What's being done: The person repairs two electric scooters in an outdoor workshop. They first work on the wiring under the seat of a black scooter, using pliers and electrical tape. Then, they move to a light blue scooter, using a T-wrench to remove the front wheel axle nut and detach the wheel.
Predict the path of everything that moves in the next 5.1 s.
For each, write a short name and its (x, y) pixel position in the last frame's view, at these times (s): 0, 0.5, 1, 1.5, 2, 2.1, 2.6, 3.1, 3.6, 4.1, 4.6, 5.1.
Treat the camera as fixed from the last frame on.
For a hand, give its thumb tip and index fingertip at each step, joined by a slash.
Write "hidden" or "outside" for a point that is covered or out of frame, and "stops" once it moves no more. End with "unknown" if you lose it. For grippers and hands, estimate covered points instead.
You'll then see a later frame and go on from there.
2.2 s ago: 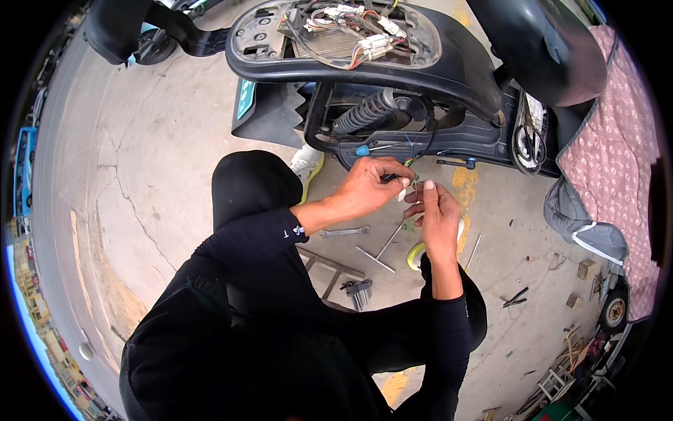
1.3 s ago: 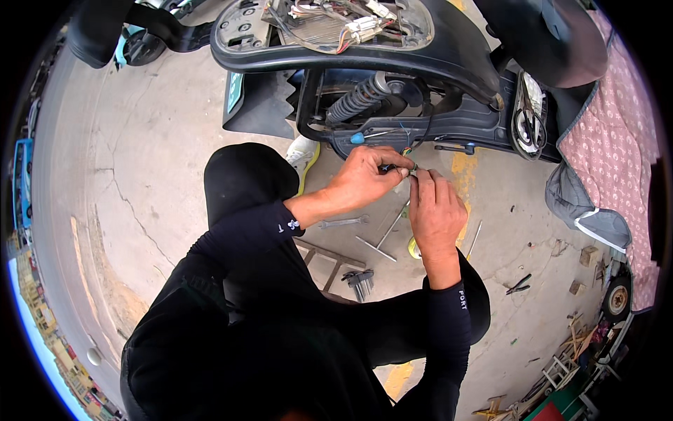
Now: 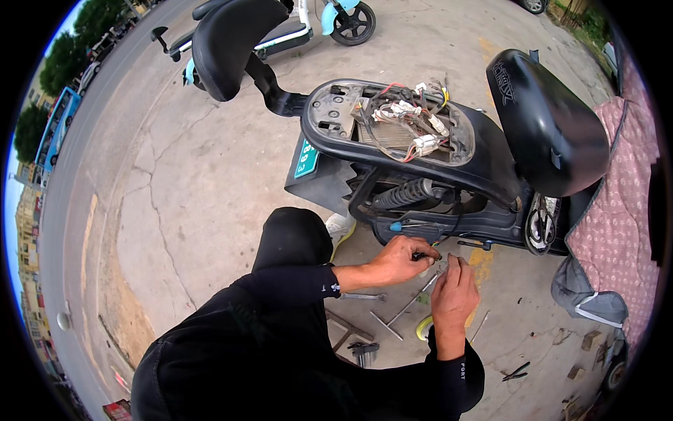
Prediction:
wire bundle with white connector: (439, 262) (422, 268) (443, 265) (445, 257) (450, 257) (449, 255) (442, 256) (435, 265) (433, 265) (435, 262) (441, 256) (430, 255)
left hand: (431, 261)/(437, 256) (424, 264)/(428, 261) (435, 265)/(442, 260) (439, 257)/(443, 252) (445, 259)/(449, 253) (444, 259)/(448, 254) (439, 254)/(440, 250) (436, 259)/(438, 256) (438, 259)/(441, 256) (439, 255)/(440, 252) (438, 257)/(444, 246) (431, 248)/(424, 253)
right hand: (448, 267)/(451, 259) (435, 264)/(428, 271) (449, 270)/(451, 266) (454, 253)/(448, 266) (461, 247)/(457, 264) (458, 245)/(457, 262) (453, 257)/(456, 250) (459, 256)/(442, 249) (453, 258)/(441, 249) (448, 256)/(443, 249) (452, 245)/(445, 242) (440, 242)/(434, 247)

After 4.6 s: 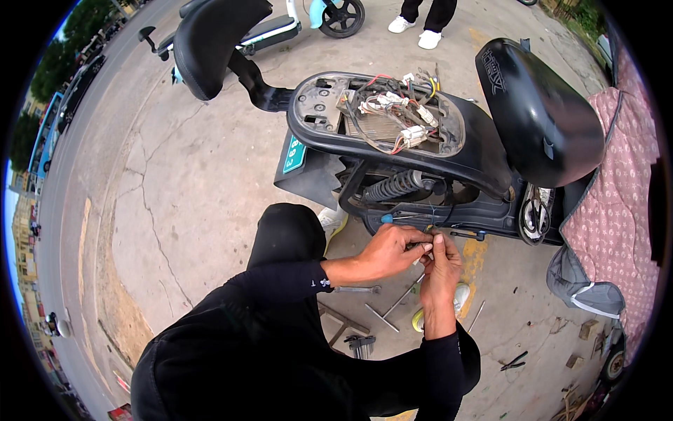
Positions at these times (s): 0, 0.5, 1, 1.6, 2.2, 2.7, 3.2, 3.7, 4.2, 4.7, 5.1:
wire bundle with white connector: (429, 247) (418, 246) (406, 252) (407, 241) (391, 248) stops
large black-handled scissors: (534, 214) (534, 214) (534, 214) (534, 214) (530, 206) (544, 220) (605, 268) (587, 148) (569, 128) (566, 120) (559, 119)
piece of black electrical tape: hidden hidden hidden (526, 56) (526, 56) (526, 56) (512, 53) (515, 49) (544, 52) (547, 54) (538, 49)
left hand: (426, 248)/(432, 237) (418, 239)/(412, 244) (412, 249)/(409, 245) (404, 237)/(406, 230) (367, 253)/(369, 245) (438, 242)/(436, 230) (521, 46)/(495, 34) (512, 40)/(506, 36) (544, 34)/(539, 28) (547, 35)/(543, 29) (536, 26)/(531, 20)
right hand: (440, 236)/(433, 233) (428, 233)/(422, 238) (422, 228)/(416, 237) (468, 232)/(472, 223) (527, 221)/(535, 215) (539, 235)/(541, 217) (588, 288)/(609, 249) (592, 163)/(601, 145) (588, 151)/(591, 132) (571, 137)/(586, 127) (562, 131)/(579, 127)

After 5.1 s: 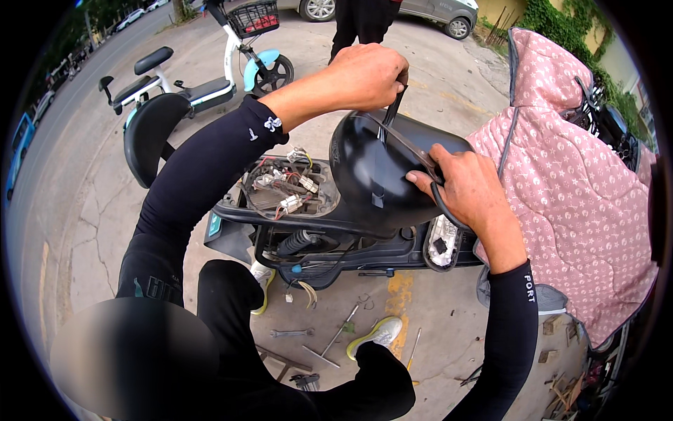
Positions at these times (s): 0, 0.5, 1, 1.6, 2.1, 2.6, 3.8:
large black-handled scissors: (424, 162) (422, 157) (417, 153) (454, 246) (422, 252) stops
piece of black electrical tape: (395, 106) (400, 108) (398, 63) (347, 215) (312, 312) (306, 323) (294, 325)
left hand: (393, 85)/(393, 79) (402, 89)/(400, 84) (393, 50)/(388, 44) (314, 317)/(330, 312) (297, 315)/(309, 308) (287, 338)/(296, 328) (290, 325)/(294, 322)
right hand: (415, 176)/(440, 166) (408, 173)/(438, 160) (403, 166)/(431, 154) (452, 258)/(463, 257) (403, 262)/(396, 281) (317, 314)/(309, 313) (294, 320)/(299, 307)

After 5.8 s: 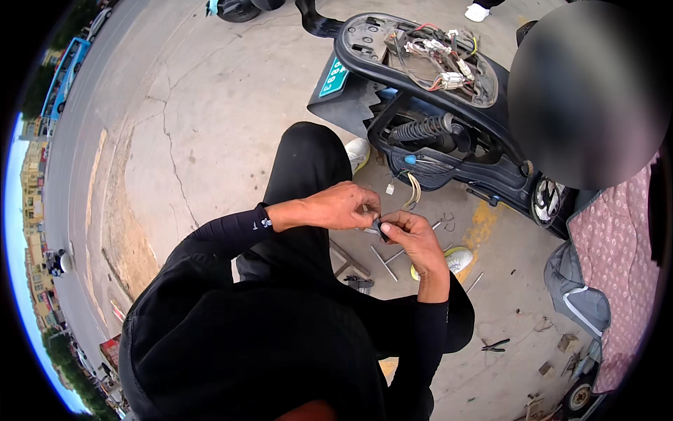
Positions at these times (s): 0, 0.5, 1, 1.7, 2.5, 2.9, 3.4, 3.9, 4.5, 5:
wire bundle with white connector: (410, 183) (410, 183) (409, 174) (397, 177) (394, 183) (399, 181) (405, 178) (413, 181) (406, 181) (401, 177)
piece of black electrical tape: (380, 226) (412, 199) (408, 187) (398, 181) (401, 183) (402, 183) (406, 183) (408, 180) stops
left hand: (375, 217)/(374, 217) (393, 191)/(387, 176) (393, 175)/(391, 168) (395, 173)/(392, 170) (400, 177)/(396, 177) (394, 178)/(396, 171) (396, 182)/(401, 173) (402, 182)/(418, 171) (406, 177)/(407, 173) (404, 175)/(405, 172)
right hand: (384, 224)/(380, 222) (416, 200)/(413, 201) (411, 186)/(407, 185) (402, 174)/(399, 172) (403, 179)/(401, 179) (405, 177)/(400, 179) (407, 176)/(401, 177) stops

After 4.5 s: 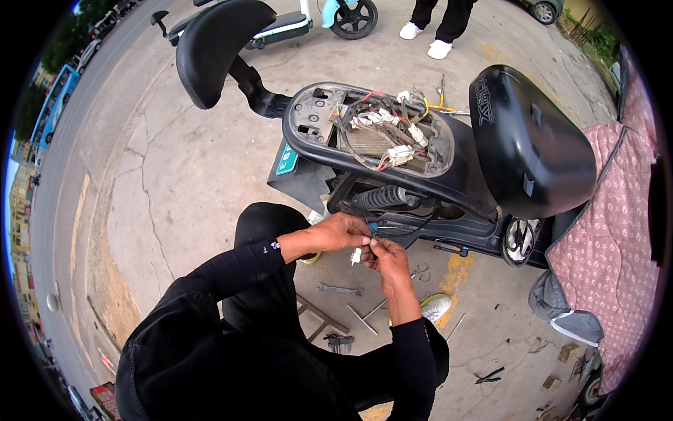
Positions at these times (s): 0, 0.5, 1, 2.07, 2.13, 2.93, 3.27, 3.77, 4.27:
left hand: (367, 244)/(368, 238) (366, 241)/(368, 236) (364, 243)/(363, 238) (363, 255)/(357, 245) (362, 255)/(357, 245) (367, 247)/(366, 244) (363, 251)/(365, 245) (364, 247)/(363, 242) (365, 246)/(367, 239)
right hand: (372, 240)/(365, 243) (370, 242)/(369, 241) (377, 243)/(377, 242) (371, 243)/(368, 249) (370, 242)/(368, 249) (376, 232)/(372, 246) (371, 237)/(368, 252) (375, 241)/(371, 249) (391, 231)/(379, 241)

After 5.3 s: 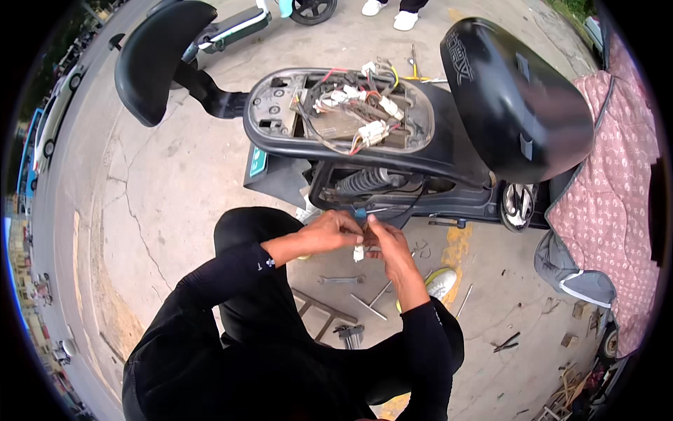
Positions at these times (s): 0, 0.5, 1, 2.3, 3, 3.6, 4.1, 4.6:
wire bundle with white connector: (364, 243) (361, 213) (367, 210) (378, 213) (386, 199) (374, 207) stops
left hand: (359, 211)/(359, 206) (363, 214)/(363, 207) (368, 210)/(364, 205) (377, 207)/(373, 202) (383, 212)/(387, 190) (344, 267)/(347, 262) (310, 311)/(322, 304) (282, 203)/(276, 192)
right hand: (371, 187)/(366, 196) (365, 188)/(366, 203) (372, 188)/(379, 206) (390, 187)/(391, 205) (400, 184)/(409, 194) (368, 264)/(376, 253) (423, 299)/(425, 287) unknown

